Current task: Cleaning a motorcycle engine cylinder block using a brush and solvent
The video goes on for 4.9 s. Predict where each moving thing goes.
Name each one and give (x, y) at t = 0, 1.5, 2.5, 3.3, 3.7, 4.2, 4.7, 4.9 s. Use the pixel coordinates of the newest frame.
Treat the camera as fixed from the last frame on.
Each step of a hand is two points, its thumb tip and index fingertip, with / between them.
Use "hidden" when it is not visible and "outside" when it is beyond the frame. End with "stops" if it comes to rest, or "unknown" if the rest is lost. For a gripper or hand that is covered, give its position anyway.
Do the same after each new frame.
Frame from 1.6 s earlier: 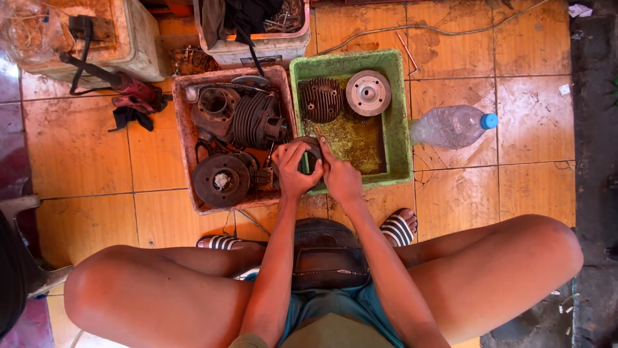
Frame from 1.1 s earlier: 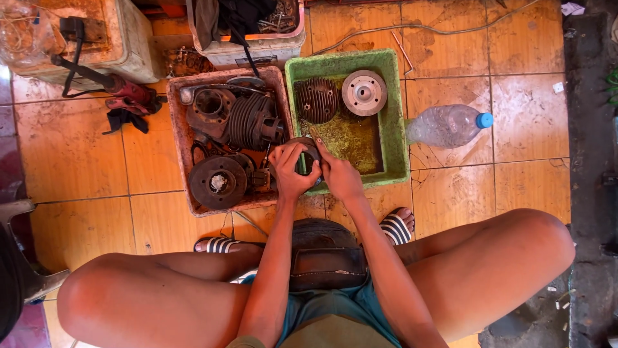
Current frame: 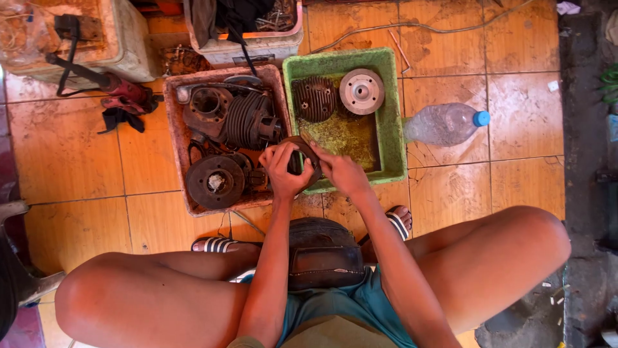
yellow-handled brush: (333, 168) (331, 177) (326, 183) (317, 179) (320, 183) (321, 193) (325, 194) (321, 172)
left hand: (306, 158)/(299, 146) (312, 157)/(305, 147) (312, 156)/(305, 146) (287, 151)/(276, 144) (299, 150)/(284, 144) stops
right hand: (319, 164)/(307, 147) (321, 169)/(319, 147) (318, 178)/(328, 150) (308, 179)/(309, 147) (311, 182)/(315, 152) (313, 192)/(312, 162) (319, 194)/(316, 167) (313, 174)/(310, 148)

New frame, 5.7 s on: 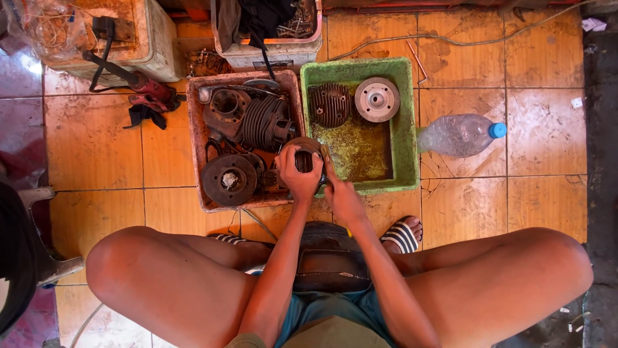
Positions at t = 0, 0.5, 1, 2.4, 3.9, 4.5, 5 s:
yellow-handled brush: (336, 190) (337, 186) (334, 181) (336, 177) (338, 171) (344, 173) (343, 167)
right hand: (327, 191)/(328, 164) (327, 187)/(327, 162) (324, 182)/(323, 155) (326, 176)/(325, 148) (330, 172)/(319, 147) (340, 178)/(327, 155) (335, 173)/(321, 148)

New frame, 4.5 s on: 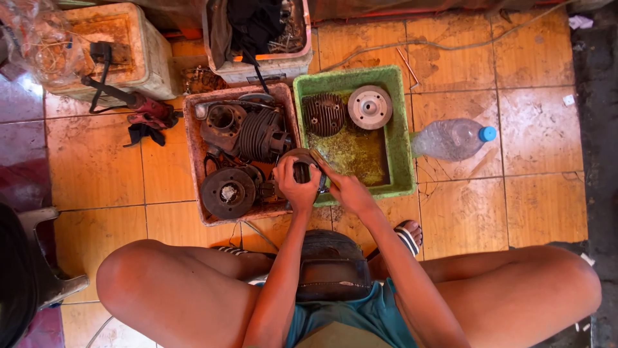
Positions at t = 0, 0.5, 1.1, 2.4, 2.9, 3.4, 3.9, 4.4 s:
yellow-handled brush: (339, 183) (337, 177) (337, 200) (335, 192) (341, 198) (329, 192) (332, 208) (329, 218)
left hand: (310, 166)/(298, 159) (312, 166)/(299, 159) (311, 166)/(300, 158) (310, 165)/(299, 158) (302, 166)/(296, 160) (293, 168)/(297, 158) (293, 168)/(297, 156) (289, 174)/(297, 157)
right hand: (335, 188)/(321, 165) (330, 183)/(315, 159) (330, 199)/(325, 175) (326, 189)/(325, 160) (328, 196)/(326, 161) (320, 194)/(318, 165) (322, 206)/(323, 177) (321, 218)/(321, 189)

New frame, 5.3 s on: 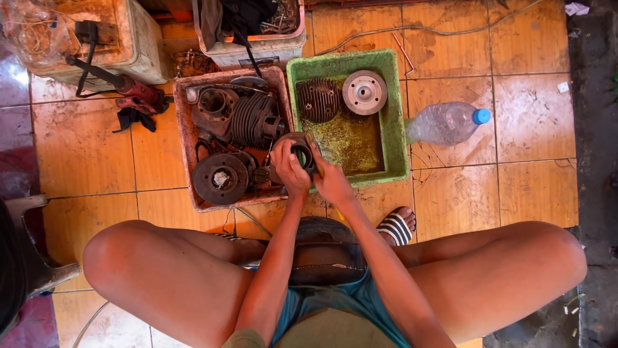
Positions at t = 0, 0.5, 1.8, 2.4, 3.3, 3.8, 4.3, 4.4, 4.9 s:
yellow-handled brush: (325, 178) (328, 158) (331, 145) (329, 145) (323, 168) (320, 172) (322, 173) (324, 189) (326, 191)
left hand: (287, 156)/(293, 140) (305, 150)/(296, 143) (300, 149)/(292, 142) (297, 149)/(290, 143) (295, 148)/(292, 144) (290, 147)/(291, 143) stops
right hand: (315, 176)/(311, 148) (321, 169)/(308, 151) (323, 156)/(312, 147) (323, 155)/(318, 157) (315, 165)/(307, 146) (313, 163)/(308, 142) (315, 165)/(310, 145) (315, 180)/(311, 159) (320, 183)/(318, 162)

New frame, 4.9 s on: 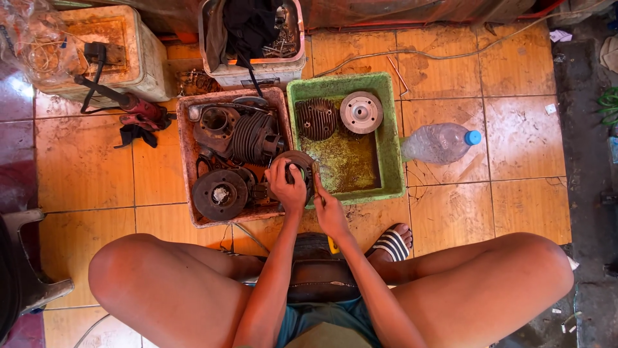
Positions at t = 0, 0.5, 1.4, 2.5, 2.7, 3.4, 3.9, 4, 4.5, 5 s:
yellow-handled brush: (324, 207) (321, 209) (323, 191) (333, 203) (330, 188) (332, 197) (332, 203) (329, 194) (329, 214) (323, 189)
right hand: (319, 199)/(316, 178) (312, 201)/(310, 182) (313, 187)/(309, 168) (327, 197)/(321, 177) (322, 184)/(314, 164) (326, 195)/(320, 178) (324, 201)/(319, 182) (321, 192)/(316, 176) (322, 205)/(320, 185) (313, 181)/(309, 160)

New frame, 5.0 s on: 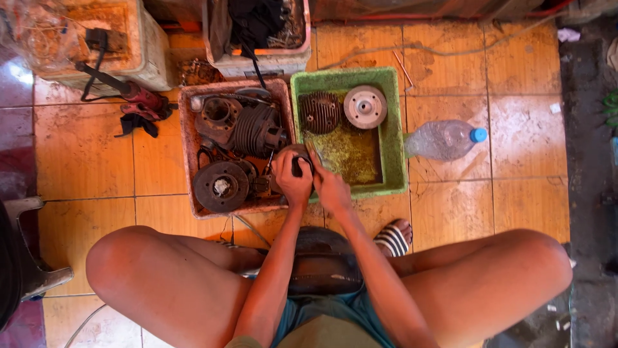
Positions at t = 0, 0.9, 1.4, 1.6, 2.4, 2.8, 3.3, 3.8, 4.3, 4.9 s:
yellow-handled brush: (325, 184) (325, 183) (325, 184) (330, 204) (327, 196) (327, 189) (329, 193) (331, 197) (330, 196) (330, 201)
right hand: (316, 175)/(312, 154) (314, 178)/(310, 157) (316, 176)/(311, 156) (323, 197)/(317, 177) (320, 188)/(314, 168) (319, 181)/(315, 163) (320, 184)/(316, 164) (322, 192)/(318, 172) (321, 189)/(318, 170) (321, 195)/(318, 177)

